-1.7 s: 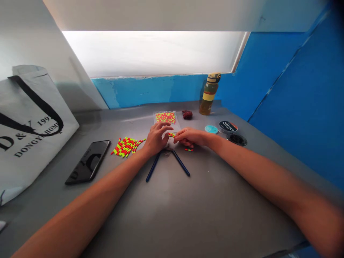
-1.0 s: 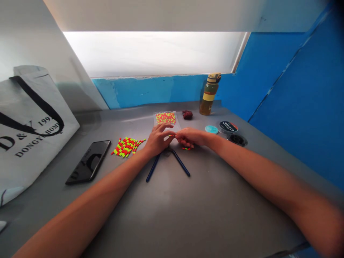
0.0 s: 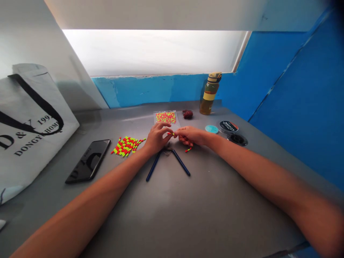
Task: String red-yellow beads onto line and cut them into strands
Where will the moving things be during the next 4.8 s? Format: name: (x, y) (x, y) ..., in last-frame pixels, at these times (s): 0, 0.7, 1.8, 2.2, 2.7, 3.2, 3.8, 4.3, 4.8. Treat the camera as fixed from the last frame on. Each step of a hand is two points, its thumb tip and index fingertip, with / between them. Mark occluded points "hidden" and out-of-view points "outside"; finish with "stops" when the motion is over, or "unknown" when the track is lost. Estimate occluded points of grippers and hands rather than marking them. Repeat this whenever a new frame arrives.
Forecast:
left hand: (173, 135)/(173, 134) (171, 132)/(172, 131) (161, 123)/(161, 123) (159, 123)/(159, 122) (155, 127)/(160, 125) (158, 126)/(163, 125) (161, 128)/(166, 126) (172, 133)/(174, 131) (174, 137)/(179, 131)
right hand: (173, 135)/(178, 137) (174, 140)/(179, 139) (175, 143)/(179, 142) (175, 143)/(178, 142) (175, 142)/(178, 141) (172, 139)/(175, 141) (186, 150)/(186, 150) (177, 142)/(181, 142) (177, 142)/(179, 142)

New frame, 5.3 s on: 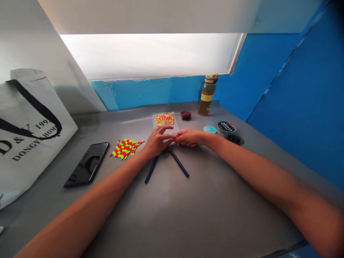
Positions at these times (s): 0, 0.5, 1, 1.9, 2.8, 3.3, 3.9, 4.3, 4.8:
left hand: (173, 140)/(176, 139) (174, 140)/(175, 141) (173, 138)/(174, 138) (171, 137)/(173, 136) (166, 129)/(166, 128) (170, 135)/(171, 134) (167, 130)/(167, 129) (168, 132)/(168, 131) (169, 132)/(169, 132)
right hand: (175, 143)/(177, 143) (175, 143)/(179, 144) (177, 145)/(180, 143) (173, 138)/(176, 140) (175, 146)/(179, 145) (172, 133)/(175, 140) (176, 140)/(182, 142) (171, 134)/(173, 137) (176, 139)/(180, 141)

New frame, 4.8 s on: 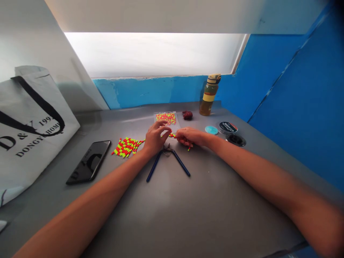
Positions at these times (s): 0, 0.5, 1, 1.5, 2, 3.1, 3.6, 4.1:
small yellow bead: (189, 148) (189, 148) (189, 148) (189, 148) (184, 146) (181, 140) stops
left hand: (170, 132)/(171, 131) (166, 128)/(167, 127) (165, 128)/(165, 125) (165, 127)/(165, 129) (160, 127)/(161, 121) (177, 140)/(180, 139) (178, 141)/(178, 142) (179, 142)/(179, 143)
right hand: (177, 138)/(182, 140) (178, 138)/(182, 141) (176, 139)/(180, 141) (185, 140)/(181, 137) (188, 148)/(189, 149) (181, 146)/(182, 143) stops

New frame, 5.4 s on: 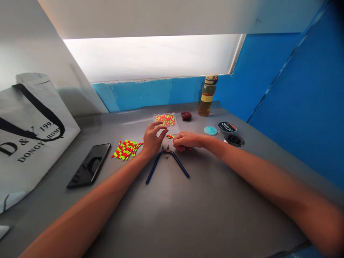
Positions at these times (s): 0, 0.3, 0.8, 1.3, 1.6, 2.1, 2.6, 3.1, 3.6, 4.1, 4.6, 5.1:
small red bead: (189, 151) (189, 151) (189, 151) (189, 151) (189, 151) (189, 151) (189, 151) (189, 151) (189, 151) (187, 150) (182, 146) (181, 145)
left hand: (167, 130)/(167, 129) (169, 132)/(169, 131) (170, 134)/(170, 133) (172, 135)/(172, 135) (168, 131)/(167, 130) (164, 128)/(164, 128) (162, 127)/(162, 126) (161, 127)/(159, 123) (156, 132)/(162, 129) (163, 133)/(169, 128) (180, 147)/(182, 145) (179, 147)/(183, 147)
right hand: (175, 147)/(180, 151) (172, 127)/(171, 141) (174, 138)/(175, 142) (175, 138)/(176, 142) (175, 139)/(177, 144) (176, 140)/(178, 145) (176, 141)/(178, 145) (175, 140)/(177, 144) (180, 145)/(173, 142) (191, 150)/(189, 151) (184, 150)/(178, 144) (184, 148)/(176, 142)

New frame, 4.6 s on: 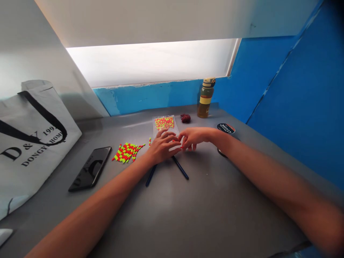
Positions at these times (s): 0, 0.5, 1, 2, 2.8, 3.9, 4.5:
line strung with red-yellow beads: (150, 141) (150, 141) hidden hidden hidden hidden (161, 147)
left hand: (179, 149)/(182, 146) (179, 149)/(183, 149) (170, 136)/(170, 135) (171, 136)/(171, 136) (170, 136)/(170, 136) (165, 132)/(164, 132) (168, 135)/(171, 134)
right hand: (184, 152)/(178, 146) (184, 150)/(176, 144) (189, 157)/(185, 154) (177, 144)/(177, 147) (174, 129)/(175, 141) (176, 143)/(181, 147) (178, 123)/(179, 128)

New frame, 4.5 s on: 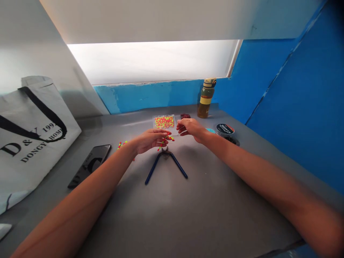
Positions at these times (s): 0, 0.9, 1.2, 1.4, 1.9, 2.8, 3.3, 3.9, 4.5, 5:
blue-handled cutting pliers: (165, 154) (165, 154) (165, 154) (165, 154) (165, 154) (172, 134) (173, 136) stops
line strung with red-yellow beads: (161, 146) (161, 139) (159, 142) (155, 141) (148, 141) (148, 138) (150, 138) (153, 138) stops
left hand: (168, 134)/(171, 134) (166, 128)/(167, 132) (166, 129)/(170, 132) (164, 128)/(165, 130) (160, 127)/(159, 127) (159, 126)/(159, 128) (160, 125)/(160, 127) (161, 127)/(162, 129) stops
right hand: (178, 123)/(179, 127) (179, 111)/(176, 119) (175, 116)/(172, 128) (173, 130)/(178, 136) (173, 130)/(180, 140) (174, 130)/(177, 131) (171, 142)/(168, 138) (169, 134)/(169, 132) (169, 136)/(167, 134) (168, 129)/(168, 132)

